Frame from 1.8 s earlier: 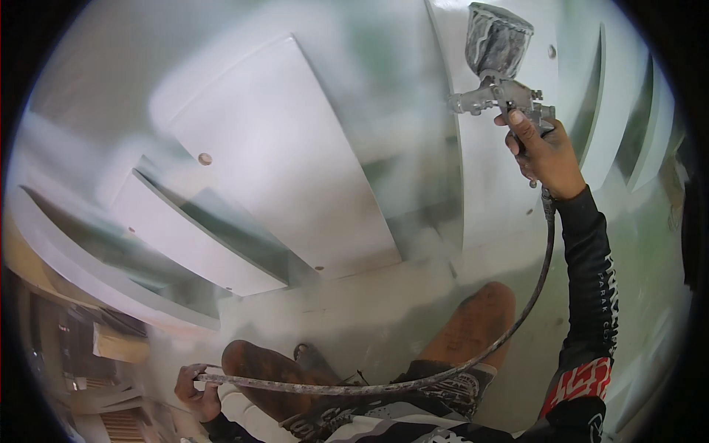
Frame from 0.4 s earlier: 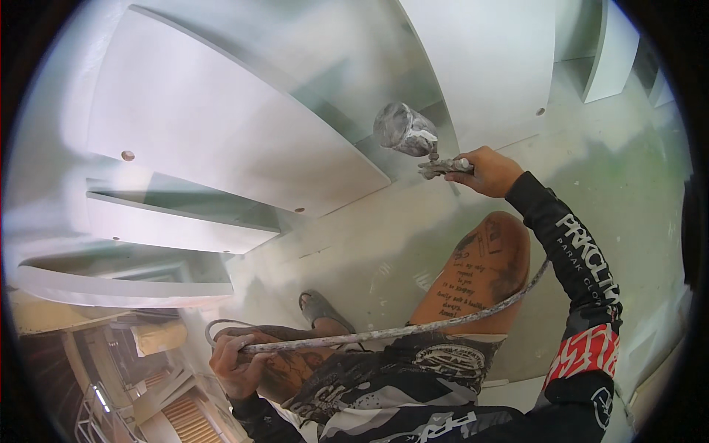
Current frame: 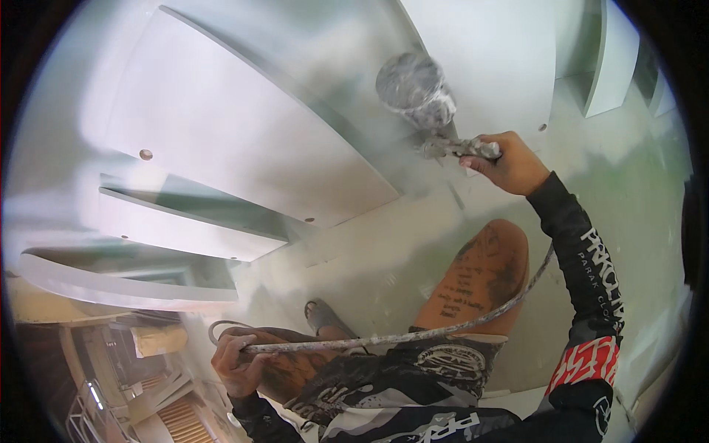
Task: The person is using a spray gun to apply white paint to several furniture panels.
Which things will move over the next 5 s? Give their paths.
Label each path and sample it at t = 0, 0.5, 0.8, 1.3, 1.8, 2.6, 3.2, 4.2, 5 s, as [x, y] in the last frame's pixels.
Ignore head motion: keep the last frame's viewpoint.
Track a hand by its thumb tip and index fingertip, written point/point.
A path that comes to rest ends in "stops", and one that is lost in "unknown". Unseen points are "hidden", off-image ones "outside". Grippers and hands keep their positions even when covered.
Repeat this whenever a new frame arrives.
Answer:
paint-covered metal spray gun: [439, 131] [460, 38] outside [443, 33] [440, 170] [282, 132] [269, 257] [368, 246] [90, 324]
paint-stained air hose: [410, 337] [416, 340] [407, 352] [385, 375] [322, 370] [256, 364] [226, 341] [249, 335] [202, 331]
left hand: [267, 353]/[250, 340] [254, 354]/[232, 346] [238, 359]/[220, 355] [219, 357]/[206, 355] [211, 343]/[194, 338] [204, 314]/[198, 311] [181, 301]/[181, 301] [187, 295]/[186, 294] [189, 293]/[190, 293]
right hand: [464, 164]/[470, 153] [484, 79]/[477, 80] outside/[451, 11] [457, 90]/[458, 101] [442, 209]/[453, 205] [288, 227]/[332, 218] [267, 288]/[290, 279] [350, 275]/[370, 277] [121, 332]/[158, 311]

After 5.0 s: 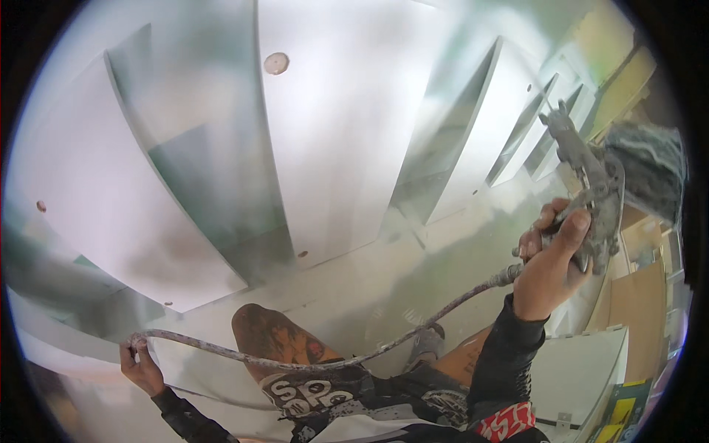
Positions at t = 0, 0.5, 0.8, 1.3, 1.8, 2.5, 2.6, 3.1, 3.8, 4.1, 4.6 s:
paint-covered metal spray gun: [598, 177] [473, 233] [441, 251] [435, 247] [538, 171] [480, 211] [460, 223] [420, 263] [560, 148] [593, 149] [446, 231]
paint-stained air hose: [332, 365] [303, 402] [302, 387] [297, 380] [330, 394] [306, 403] [299, 397] [298, 375] [335, 392] [330, 380] [300, 403]
left hand: [140, 339]/[137, 339] [133, 344]/[129, 342] [135, 344]/[130, 342] [142, 344]/[137, 342] [143, 344]/[140, 342] [141, 346]/[136, 343] [142, 346]/[137, 342] [147, 341]/[140, 339] [146, 342]/[144, 343] [142, 349]/[141, 351] [142, 354]/[138, 351]
right hand: [579, 206]/[553, 206] [467, 258]/[459, 267] [434, 273]/[435, 283] [430, 272]/[431, 276] [524, 208]/[513, 217] [470, 243]/[463, 253] [453, 252]/[450, 262] [415, 280]/[420, 284] [543, 182]/[525, 191] [566, 183]/[545, 188] [439, 262]/[437, 271]

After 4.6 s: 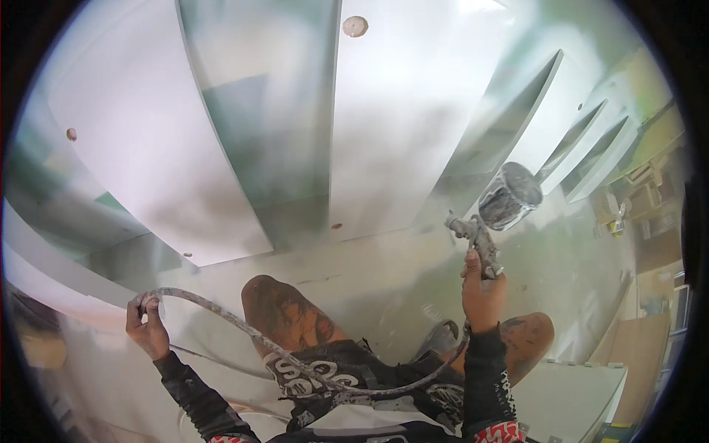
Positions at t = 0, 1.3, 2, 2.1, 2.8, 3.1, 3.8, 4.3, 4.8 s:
paint-covered metal spray gun: [484, 225] [624, 153] [472, 223] [464, 229] [483, 207] [586, 148] [493, 200] [424, 243] [485, 192]
paint-stained air hose: [310, 373] [360, 372] [307, 374] [303, 361] [308, 371] [344, 379] [302, 384] [288, 342] [299, 373]
right hand: [473, 254]/[469, 263] [604, 186]/[586, 192] [464, 252]/[463, 259] [452, 258]/[454, 263] [464, 238]/[465, 248] [565, 183]/[550, 191] [477, 233]/[473, 240] [415, 262]/[422, 266] [467, 230]/[468, 232]

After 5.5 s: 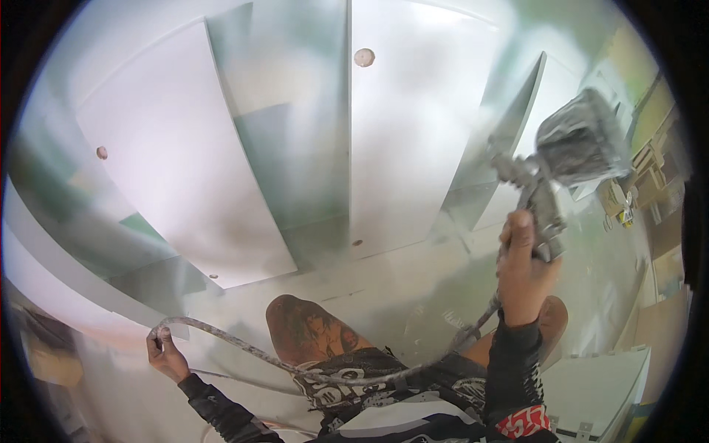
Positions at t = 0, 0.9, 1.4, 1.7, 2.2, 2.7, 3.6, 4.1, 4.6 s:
paint-covered metal spray gun: [541, 175] [431, 260] [519, 178] [599, 129] [473, 214] [428, 256] [573, 116] [469, 215] [421, 259]
paint-stained air hose: [338, 381] [314, 362] [349, 385] [362, 367] [327, 396] [314, 362] [366, 363] [326, 397] [312, 358]
right hand: [528, 212]/[517, 222] [425, 280]/[433, 282] [501, 217]/[498, 218] [579, 172]/[561, 179] [462, 248]/[463, 247] [422, 279]/[428, 281] [555, 164]/[541, 170] [462, 250]/[460, 249] [416, 282]/[424, 285]

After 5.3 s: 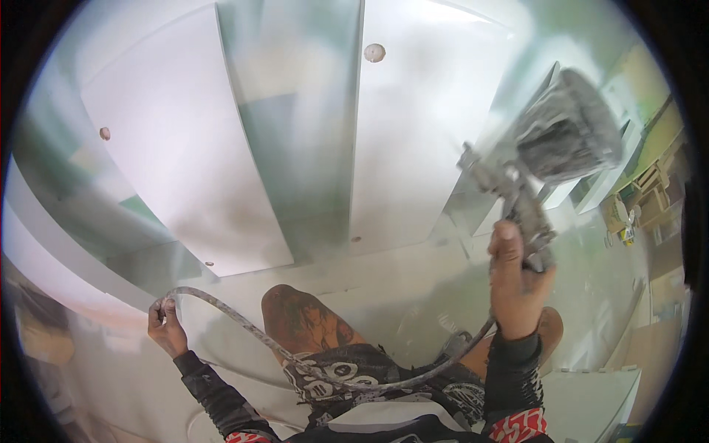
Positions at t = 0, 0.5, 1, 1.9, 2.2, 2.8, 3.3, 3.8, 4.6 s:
paint-covered metal spray gun: [518, 179] [537, 193] [424, 245] [476, 183] [569, 111] [429, 227] [396, 264] [451, 186] [434, 224]
paint-stained air hose: [338, 382] [335, 387] [301, 362] [321, 374] [352, 368] [298, 384] [295, 349] [313, 377] [293, 383]
left hand: [169, 301]/[166, 302] [164, 305]/[162, 306] [166, 308]/[161, 309] [171, 308]/[167, 309] [172, 308]/[169, 309] [160, 317]/[156, 316] stops
right hand: [498, 226]/[496, 219] [516, 241]/[510, 231] [415, 275]/[422, 279] [452, 232]/[460, 233] [550, 169]/[533, 171] [422, 263]/[426, 263] [391, 285]/[403, 290] [434, 233]/[442, 235] [426, 263]/[432, 259]

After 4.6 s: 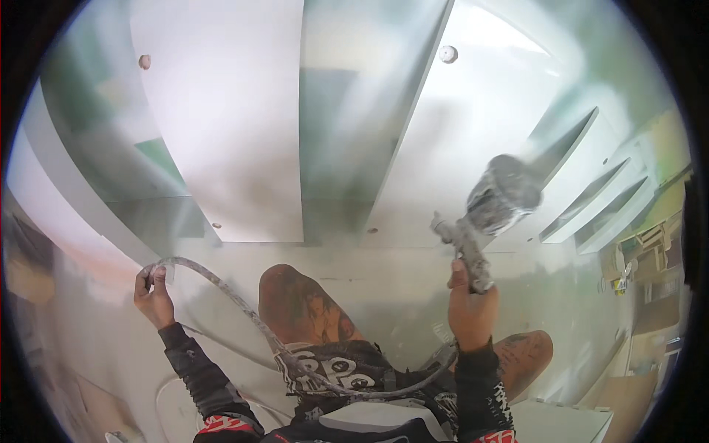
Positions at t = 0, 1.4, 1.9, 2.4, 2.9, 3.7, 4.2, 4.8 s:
paint-covered metal spray gun: [471, 230] [340, 219] [365, 97] outside outside [347, 134] [327, 206] [382, 36]
paint-stained air hose: [299, 368] [276, 324] [327, 293] [385, 243] [382, 241] [326, 325] [291, 330] [376, 280]
left hand: [159, 270]/[154, 269] [158, 300]/[146, 296] [159, 315]/[150, 315] [164, 327]/[156, 330] [160, 331]/[154, 335] [153, 326]/[142, 324] [158, 324]/[144, 321] [155, 327]/[144, 330]
right hand: [458, 265]/[460, 264] [343, 237]/[349, 237] [371, 123]/[373, 128] [409, 11]/[408, 39] [402, 3]/[392, 17] [358, 158]/[357, 161] [337, 223]/[349, 226] [386, 60]/[385, 72]

